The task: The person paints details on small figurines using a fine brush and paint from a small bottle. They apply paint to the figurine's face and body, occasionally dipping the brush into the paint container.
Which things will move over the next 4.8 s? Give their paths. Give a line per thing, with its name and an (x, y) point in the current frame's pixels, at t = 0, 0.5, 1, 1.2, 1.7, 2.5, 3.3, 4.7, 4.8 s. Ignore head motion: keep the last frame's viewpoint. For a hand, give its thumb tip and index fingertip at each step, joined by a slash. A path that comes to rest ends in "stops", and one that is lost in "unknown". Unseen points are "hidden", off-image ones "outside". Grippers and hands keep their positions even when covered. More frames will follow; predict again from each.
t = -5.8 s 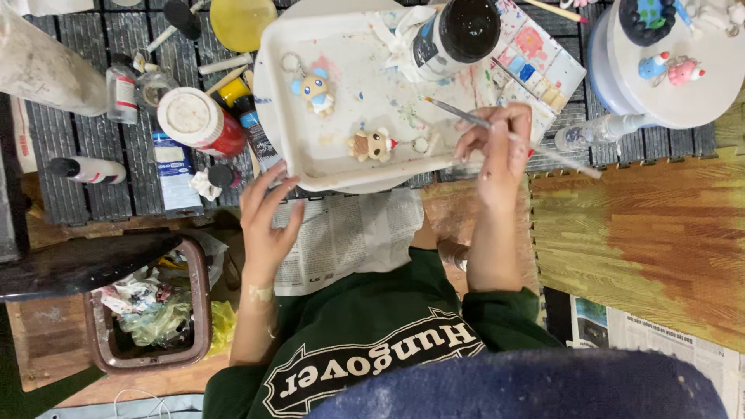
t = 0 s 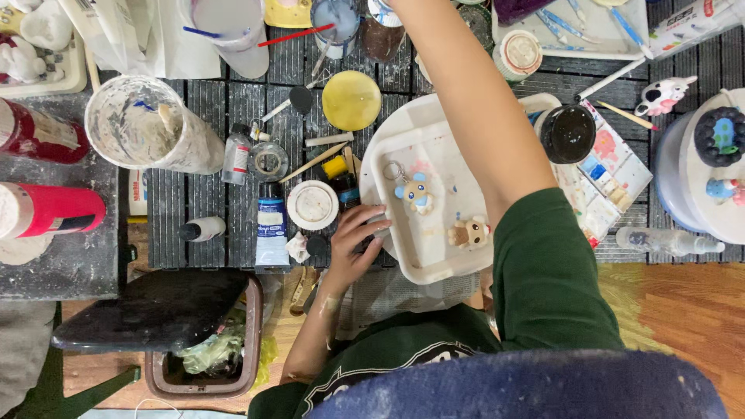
fine paintbrush with a blue handle: hidden hidden hidden (582, 257) (542, 234) (546, 221) (558, 225) (679, 306) (675, 308)
left hand: (381, 236)/(388, 223) (374, 247)/(377, 239) (377, 267)/(382, 260) (379, 271)/(384, 264) (398, 295)/(402, 285) (400, 288)/(403, 279) (400, 284)/(401, 277) (420, 289)/(419, 282) (420, 288)/(418, 282)

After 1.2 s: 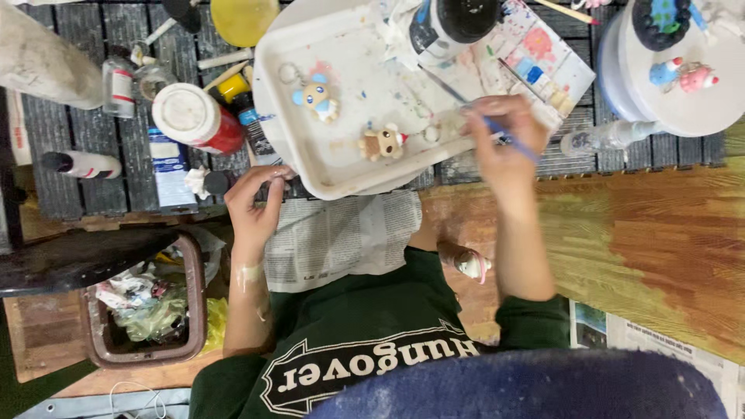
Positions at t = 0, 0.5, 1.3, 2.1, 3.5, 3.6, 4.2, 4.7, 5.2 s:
fine paintbrush with a blue handle: (483, 116) (446, 104) (456, 96) (465, 94) (614, 181) (610, 185) (595, 143) (573, 113) (572, 114)
left hand: (280, 176)/(283, 166) (302, 198)/(300, 183) (308, 193)/(306, 181) (308, 191)/(305, 180) (332, 193)/(327, 184) (333, 193)/(327, 184) (327, 193)/(320, 181) stops
right hand: (473, 102)/(484, 101) (444, 103)/(446, 100) (454, 87)/(462, 97) (460, 91)/(458, 90) (604, 167)/(604, 168) (599, 165)/(598, 168) (582, 119)/(588, 121) (570, 101)/(569, 107) (569, 101)/(568, 105)

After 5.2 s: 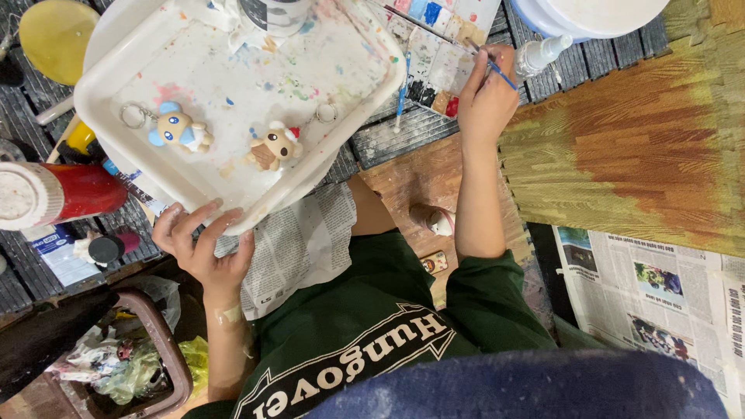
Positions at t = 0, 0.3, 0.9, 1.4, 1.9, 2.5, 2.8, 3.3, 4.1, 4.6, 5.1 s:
fine paintbrush with a blue handle: (491, 63) (488, 63) (460, 162) (403, 163) (377, 193) (356, 198) (349, 201) (351, 195) (364, 187) (416, 160) (415, 125)
left hand: (250, 226)/(237, 219) (251, 226)/(237, 218) (249, 227)/(242, 215) (255, 233)/(245, 215) (268, 227)/(255, 215) (277, 220)/(264, 200) (277, 221)/(264, 201) (278, 221)/(263, 200) (277, 221)/(263, 198) (207, 173)/(181, 141) unknown
right hand: (484, 50)/(485, 54) (482, 52)/(483, 54) (464, 150)/(452, 144) (404, 157)/(393, 155) (350, 184)/(352, 172) (327, 183)/(325, 173) (319, 182)/(318, 177) (323, 178)/(317, 173) (335, 176)/(334, 167) (402, 127)/(407, 114) (384, 95)/(410, 80)

